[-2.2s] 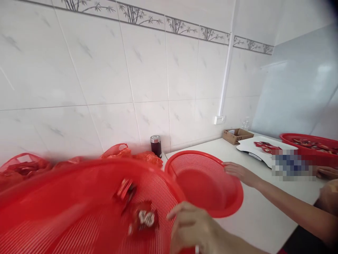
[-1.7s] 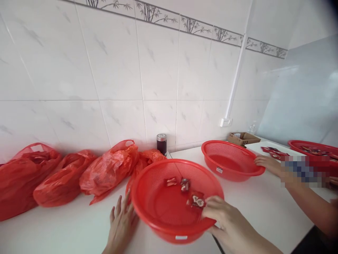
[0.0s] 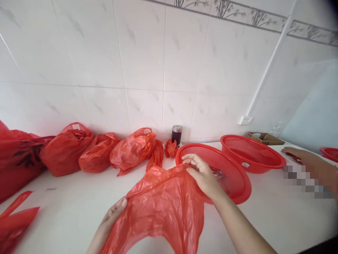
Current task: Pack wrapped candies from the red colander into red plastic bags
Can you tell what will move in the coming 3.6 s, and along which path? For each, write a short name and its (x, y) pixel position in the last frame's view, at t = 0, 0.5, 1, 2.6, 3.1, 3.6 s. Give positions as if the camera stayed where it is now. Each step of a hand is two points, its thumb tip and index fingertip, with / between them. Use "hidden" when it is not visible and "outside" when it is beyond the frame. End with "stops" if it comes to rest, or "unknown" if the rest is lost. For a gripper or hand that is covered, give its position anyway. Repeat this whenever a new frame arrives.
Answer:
red plastic bag: (161, 208) (141, 229) (135, 221) hidden hidden hidden
handful of wrapped candies: (218, 174) (218, 174) (218, 174) (218, 174) (222, 181) (200, 173)
right hand: (186, 168)/(181, 161) (154, 220)/(147, 212) (175, 202)/(163, 193) (217, 188)/(203, 163) (216, 192)/(217, 183) (187, 176)/(189, 172)

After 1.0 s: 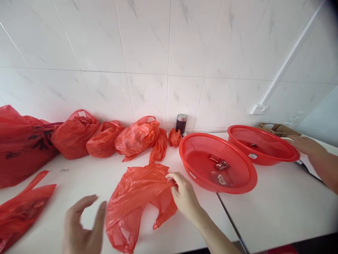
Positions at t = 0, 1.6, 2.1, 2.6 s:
handful of wrapped candies: (220, 170) (220, 170) (227, 171) (203, 163)
right hand: (177, 188)/(165, 179) (220, 177)/(207, 153) (219, 181)/(220, 173) (190, 164)/(193, 160)

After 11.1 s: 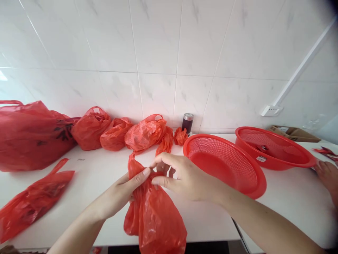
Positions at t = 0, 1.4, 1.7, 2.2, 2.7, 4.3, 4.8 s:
red plastic bag: (154, 212) (151, 193) (144, 190) (154, 182) (155, 183) hidden (24, 197)
left hand: (149, 170)/(153, 183) (117, 205)/(126, 205) (130, 184)/(136, 179) (139, 168)/(142, 170) (142, 170)/(140, 170) unknown
right hand: (154, 179)/(151, 170) (168, 163)/(173, 170) (149, 185)/(157, 174) (169, 172)/(168, 171) (170, 176)/(168, 174) (167, 177)/(168, 170) (166, 177)/(167, 172)

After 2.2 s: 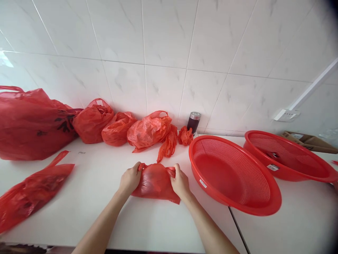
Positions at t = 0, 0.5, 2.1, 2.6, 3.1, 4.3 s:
red plastic bag: (156, 183) (156, 183) hidden (11, 189) hidden (71, 159)
right hand: (172, 173)/(171, 173) (173, 178)/(171, 176) (170, 179)/(171, 172) (169, 179)/(170, 173) (169, 179)/(169, 175) (167, 181)/(165, 179)

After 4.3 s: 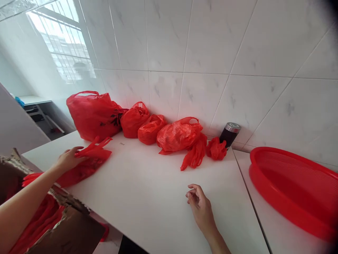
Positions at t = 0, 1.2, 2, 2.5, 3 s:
red plastic bag: (216, 149) (230, 143) hidden hidden (179, 193)
small red plastic scrap: hidden hidden (253, 236) (261, 249) (238, 151)
left hand: (91, 153)/(86, 147) (179, 169)/(181, 165) unknown
right hand: (190, 193)/(189, 190) (221, 150)/(228, 143) (211, 207)/(208, 202) outside (206, 209)/(203, 200)

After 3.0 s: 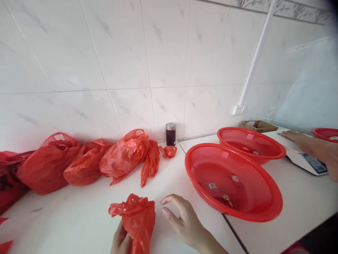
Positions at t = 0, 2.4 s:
red plastic bag: (136, 220) (142, 245)
left hand: (140, 220)/(139, 216) (102, 247)/(102, 248)

